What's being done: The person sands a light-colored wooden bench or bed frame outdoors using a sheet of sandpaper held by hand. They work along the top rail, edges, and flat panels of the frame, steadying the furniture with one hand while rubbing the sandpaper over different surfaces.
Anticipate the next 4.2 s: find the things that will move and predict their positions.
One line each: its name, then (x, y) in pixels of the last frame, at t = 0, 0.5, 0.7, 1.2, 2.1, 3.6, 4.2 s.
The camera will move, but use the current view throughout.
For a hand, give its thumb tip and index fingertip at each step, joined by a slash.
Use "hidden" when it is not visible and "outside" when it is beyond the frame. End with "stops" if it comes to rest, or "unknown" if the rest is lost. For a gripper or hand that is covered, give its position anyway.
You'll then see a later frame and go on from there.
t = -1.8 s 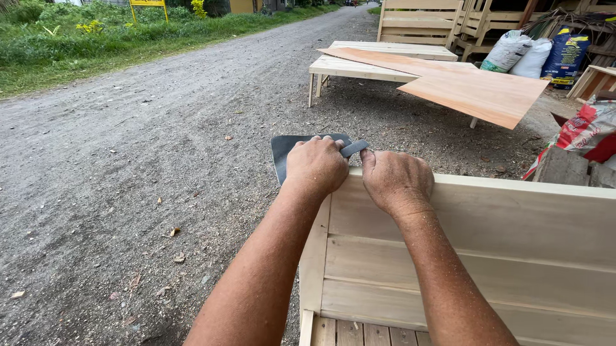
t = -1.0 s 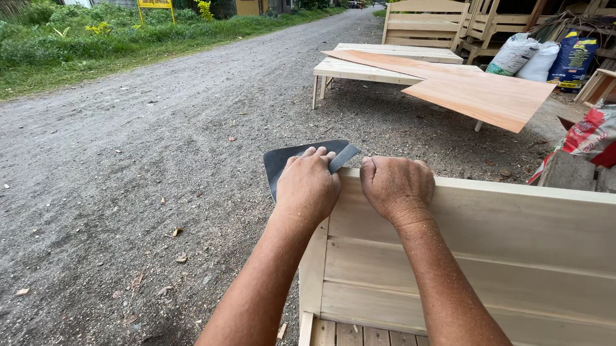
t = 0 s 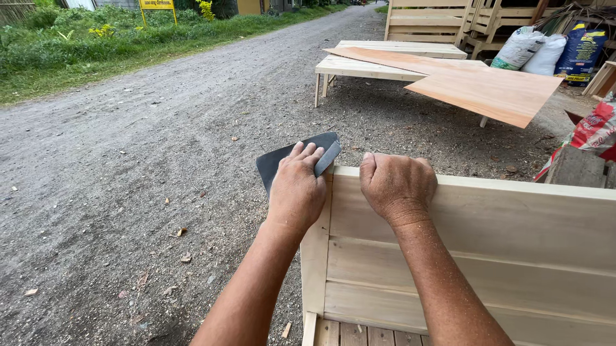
dark gray sandpaper sheet: (296, 159) (302, 159) (303, 158) (304, 166) (308, 154) (306, 155) (309, 164)
left hand: (314, 175)/(318, 147) (324, 182)/(322, 144) (322, 182)/(324, 142) (321, 184)/(326, 150) (333, 166)/(338, 148) (331, 164)/(333, 145) (331, 179)/(336, 156)

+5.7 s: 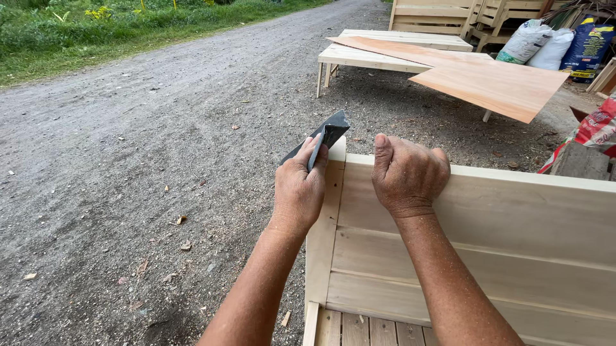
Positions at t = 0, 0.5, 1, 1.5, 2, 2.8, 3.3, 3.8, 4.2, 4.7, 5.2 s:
dark gray sandpaper sheet: (320, 137) (316, 180) (320, 213) (322, 216) (324, 222) (331, 198) (378, 175) (353, 181) (471, 197) (401, 196) (378, 181)
left hand: (321, 147)/(321, 135) (334, 195)/(327, 158) (331, 227)/(334, 190) (331, 234)/(336, 197) (326, 240)/(338, 204) (337, 228)/(347, 185) (373, 213)/(374, 177) (336, 182)/(342, 173) (331, 174)/(330, 141) (323, 169)/(339, 150) (324, 149)/(340, 150)
right hand: (380, 133)/(386, 157) (381, 134)/(386, 154) (385, 134)/(389, 156) (388, 135)/(391, 154) (387, 135)/(389, 159) (399, 144)/(381, 157) (413, 187)/(429, 167) (416, 184)/(379, 171) (458, 227)/(463, 195) (383, 228)/(371, 200) (357, 216)/(346, 185)

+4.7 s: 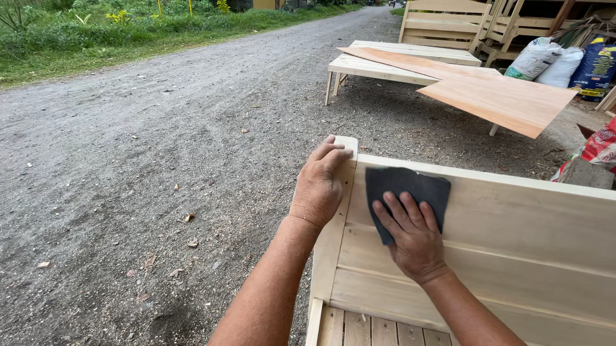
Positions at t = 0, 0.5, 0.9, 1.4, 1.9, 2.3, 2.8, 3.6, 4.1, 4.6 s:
dark gray sandpaper sheet: (406, 202) (385, 186) (392, 176) (389, 180) (389, 171) (380, 218) (358, 238) (342, 230) (363, 223) (383, 174)
left hand: (332, 172)/(348, 154) (335, 152)/(349, 154) (332, 151)/(350, 153) (333, 150)/(350, 153) (331, 148)/(349, 152) (330, 150)/(349, 153) (328, 144)/(348, 142) (329, 144)/(351, 147) (328, 145)/(351, 148) (330, 148)/(332, 121)
right hand: (388, 232)/(377, 204) (362, 219)/(354, 189) (359, 212)/(354, 181) (358, 217)/(350, 187) (356, 208)/(348, 176) (358, 240)/(342, 210) (347, 251)/(326, 229) (325, 249)/(311, 229) (350, 243)/(330, 220) (355, 206)/(345, 175)

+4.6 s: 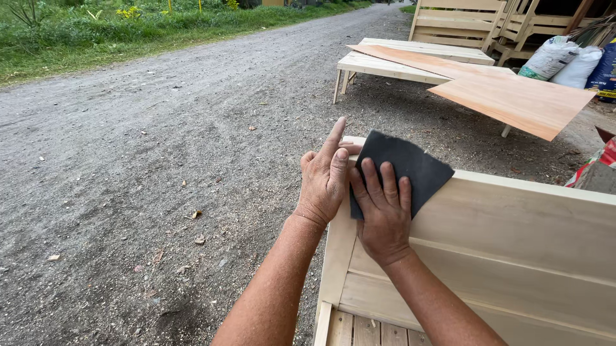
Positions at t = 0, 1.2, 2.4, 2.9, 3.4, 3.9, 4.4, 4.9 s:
dark gray sandpaper sheet: (396, 176) (379, 158) (378, 138) (388, 146) (375, 135) (366, 132) (366, 135) (371, 134)
left hand: (342, 149)/(345, 120) (322, 167)/(344, 164) (310, 161)/(339, 164) (315, 156)/(339, 158) (312, 157)/(339, 158) (313, 158)/(340, 158) (312, 158)/(343, 161) (313, 163)/(342, 170)
right hand: (366, 208)/(356, 176) (336, 177)/(333, 148) (335, 141)/(341, 137) (341, 146)/(348, 133) (329, 142)/(334, 139) (327, 143)/(333, 143) (329, 146)/(341, 147) (336, 145)/(343, 145)

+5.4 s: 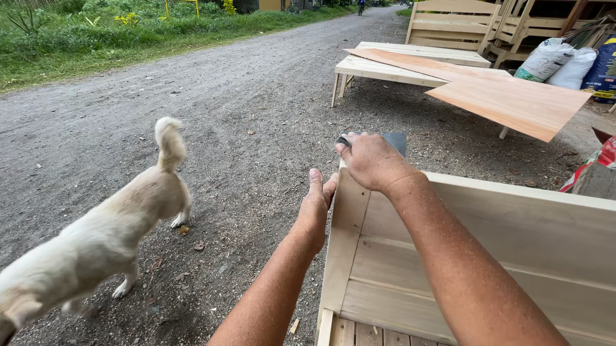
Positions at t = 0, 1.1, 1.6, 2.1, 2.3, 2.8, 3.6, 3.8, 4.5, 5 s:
dark gray sandpaper sheet: (381, 147) (381, 157) (372, 154) (374, 154) (369, 150) (495, 166) (440, 219) (419, 226) outside (609, 239)
left hand: (314, 171)/(345, 173) (315, 169)/(343, 170) (312, 175)/(342, 180) (310, 173)/(341, 175) (309, 171)/(342, 175) (326, 151)/(337, 146) (399, 151)/(374, 168) (396, 155)/(380, 164) stops
right hand: (340, 146)/(350, 145) (341, 173)/(343, 153) (336, 171)/(335, 152) (336, 175)/(332, 159) (331, 170)/(326, 154) (430, 183)/(438, 152) (407, 241)/(413, 215) (409, 251)/(397, 224) (533, 235)/(568, 211) (531, 241)/(559, 217)

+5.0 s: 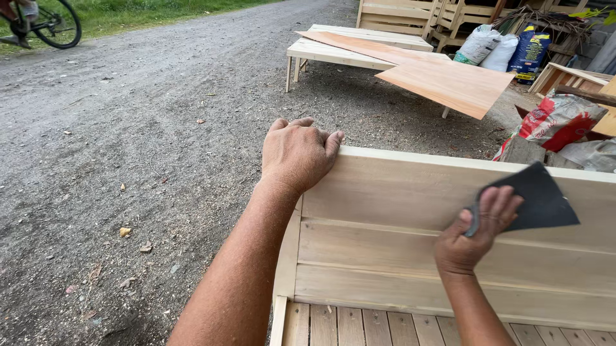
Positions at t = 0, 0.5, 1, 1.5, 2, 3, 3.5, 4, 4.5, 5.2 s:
dark gray sandpaper sheet: (525, 201) (442, 203) (345, 218) (337, 233) (367, 246) (349, 240) (314, 237) (313, 228) (327, 250) (307, 249)
left hand: (341, 133)/(328, 145) (343, 132)/(330, 144) (345, 134)/(332, 146) (347, 132)/(334, 144) (346, 132)/(331, 147) (347, 125)/(334, 137) stops
right hand: (464, 209)/(486, 185) (410, 231)/(408, 203) (339, 243)/(320, 217) (336, 251)/(315, 233) (370, 259)/(343, 245) (350, 254)/(324, 241) (312, 254)/(289, 244) (306, 249)/(284, 237) (332, 265)/(308, 253) (303, 267)/(281, 258)

